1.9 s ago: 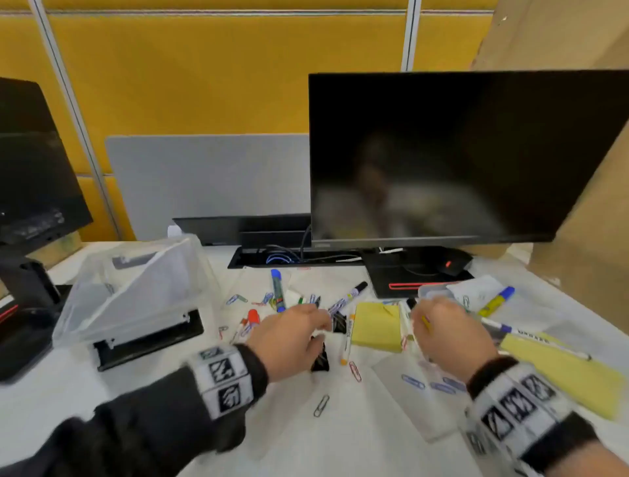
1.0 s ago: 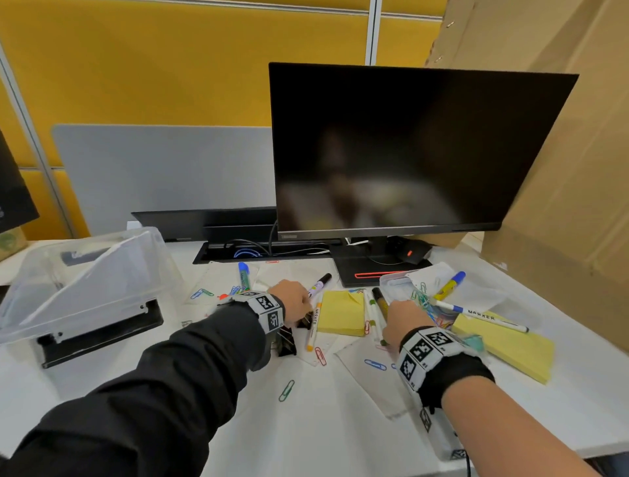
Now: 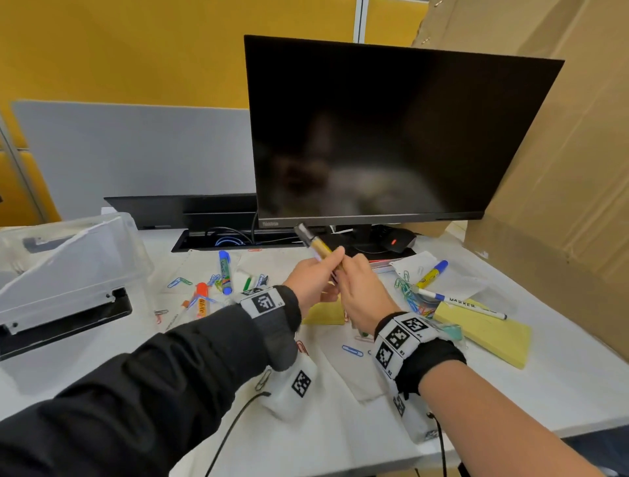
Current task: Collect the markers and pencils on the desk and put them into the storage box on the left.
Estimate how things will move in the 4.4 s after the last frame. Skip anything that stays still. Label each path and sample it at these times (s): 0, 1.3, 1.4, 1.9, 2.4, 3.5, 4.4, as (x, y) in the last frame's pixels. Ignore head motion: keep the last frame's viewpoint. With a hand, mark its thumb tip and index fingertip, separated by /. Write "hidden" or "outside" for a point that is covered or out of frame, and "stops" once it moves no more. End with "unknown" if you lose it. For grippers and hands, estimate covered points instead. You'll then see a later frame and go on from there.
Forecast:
white marker with black cap: (308, 239) (249, 276) (249, 276) (247, 242) (299, 266) (296, 300) (305, 289)
gold marker with black cap: (321, 249) (243, 273) (242, 273) (249, 260) (291, 286) (311, 280) (315, 303)
yellow marker with blue cap: (430, 275) (408, 263) (413, 260) (359, 237) (319, 239) (321, 240) (332, 236)
green marker with blue cap: (225, 272) (220, 259) (222, 260) (258, 244) (322, 236) (304, 241) (321, 232)
white marker with red-orange cap: (201, 300) (201, 300) (201, 300) (201, 300) (201, 300) hidden (295, 243)
left hand: (344, 251)/(348, 266) (236, 283)/(234, 280) (235, 285)/(230, 281) (244, 271)/(234, 265) (294, 294)/(286, 287) (251, 269)/(244, 265) (296, 267)/(297, 264)
right hand: (335, 266)/(330, 267) (415, 276)/(425, 274) (416, 273)/(430, 264) (354, 247)/(361, 253) (309, 261)/(319, 272) (297, 260)/(313, 275) (305, 246)/(311, 259)

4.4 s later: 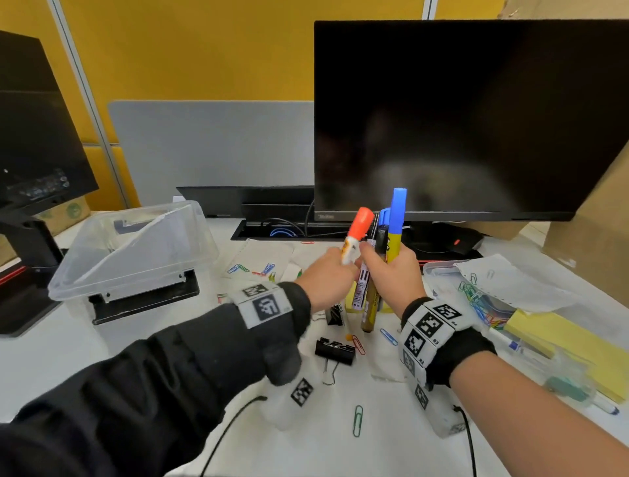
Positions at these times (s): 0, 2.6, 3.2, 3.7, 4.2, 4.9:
green pencil: (294, 294) (294, 294) (294, 294) (294, 294) (297, 284) (294, 262)
thin white marker with green ends: (415, 310) (415, 310) (415, 310) (415, 310) (415, 310) (413, 297)
clear plastic storage box: (136, 266) hidden (96, 284) stops

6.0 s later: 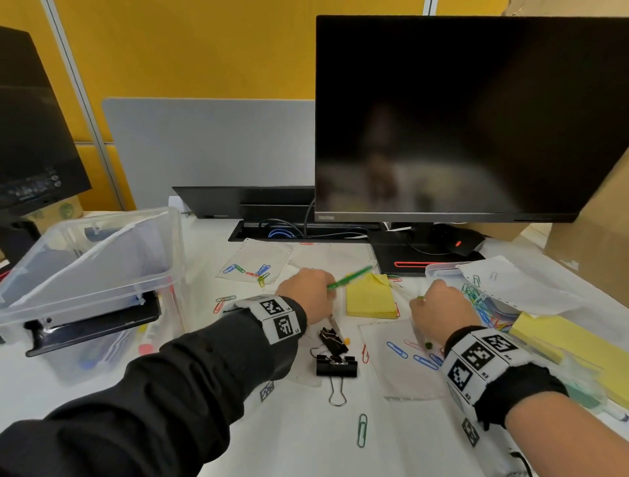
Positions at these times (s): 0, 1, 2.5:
green pencil: (348, 278) (350, 252) (380, 261)
thin white marker with orange ends: hidden (331, 267) (371, 257)
thin white marker with green ends: hidden (386, 284) (361, 298)
left hand: (328, 290)/(333, 290) (341, 269)/(332, 280) (374, 275)/(363, 285)
right hand: (417, 297)/(430, 297) (397, 264)/(396, 267) (362, 310)/(353, 306)

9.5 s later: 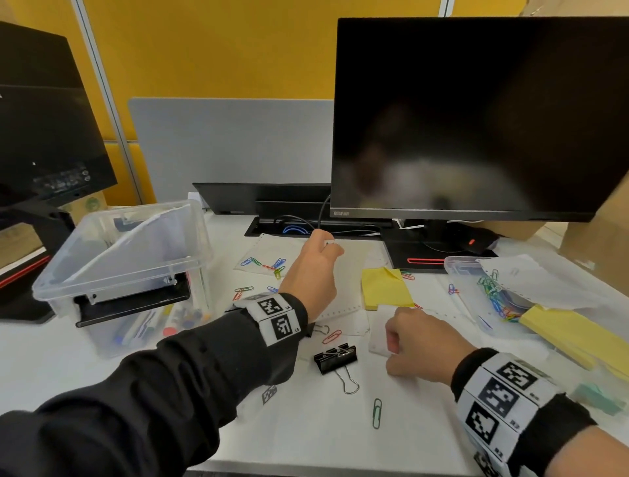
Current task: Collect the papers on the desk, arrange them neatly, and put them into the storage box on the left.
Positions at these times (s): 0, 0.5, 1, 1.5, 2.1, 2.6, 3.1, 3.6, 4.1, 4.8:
white perforated paper sheet: (344, 285) (355, 283) (375, 254) (382, 257) (379, 248) (370, 217) (401, 267) (392, 248) (415, 251) (436, 256)
white perforated paper sheet: (383, 329) (374, 293) (388, 265) hidden hidden hidden hidden hidden hidden hidden
white perforated paper sheet: (531, 281) (531, 281) (531, 281) hidden hidden (426, 275) hidden hidden hidden hidden
white perforated paper sheet: hidden hidden (342, 314) (342, 314) (342, 314) (342, 314) (342, 314) (342, 314) (348, 313) (360, 318)
left hand: (326, 262)/(343, 238) (376, 297)/(368, 272) (339, 249)/(347, 248) (336, 254)/(354, 257) (327, 262)/(350, 256) (311, 217)/(340, 202) (402, 264)/(401, 248) (356, 238)/(354, 203) (349, 303)/(342, 279) (349, 321)/(346, 318)
right hand: (387, 354)/(393, 350) (388, 283)/(391, 279) (462, 292)/(473, 267) unknown

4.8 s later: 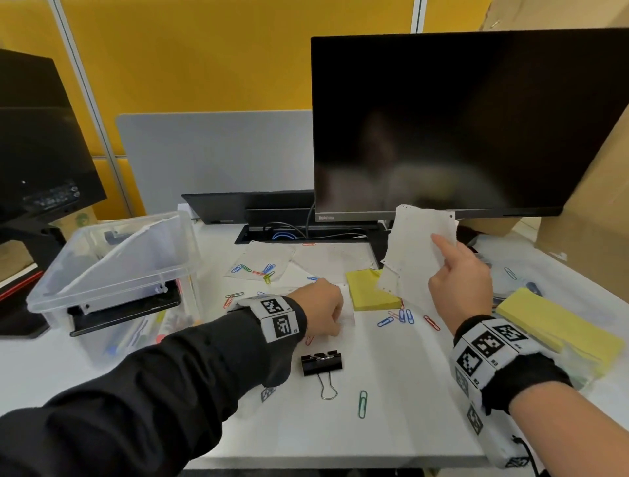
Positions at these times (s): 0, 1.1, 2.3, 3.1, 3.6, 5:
white perforated paper sheet: (418, 254) (415, 248) (386, 259) (379, 260) (394, 257) (407, 248)
white perforated paper sheet: (344, 315) (324, 324) (369, 263) hidden hidden hidden
white perforated paper sheet: (260, 263) (260, 263) (260, 263) (260, 263) (260, 263) (337, 248)
left hand: (336, 320)/(333, 317) (324, 306)/(330, 292) (325, 233)/(330, 222) (328, 204)/(334, 208) (339, 224)/(335, 235) (328, 235)/(333, 224)
right hand: (445, 264)/(439, 231) (431, 253)/(433, 206) (418, 248)/(441, 205) (409, 249)/(414, 222) (425, 247)/(426, 239) (445, 240)/(446, 236)

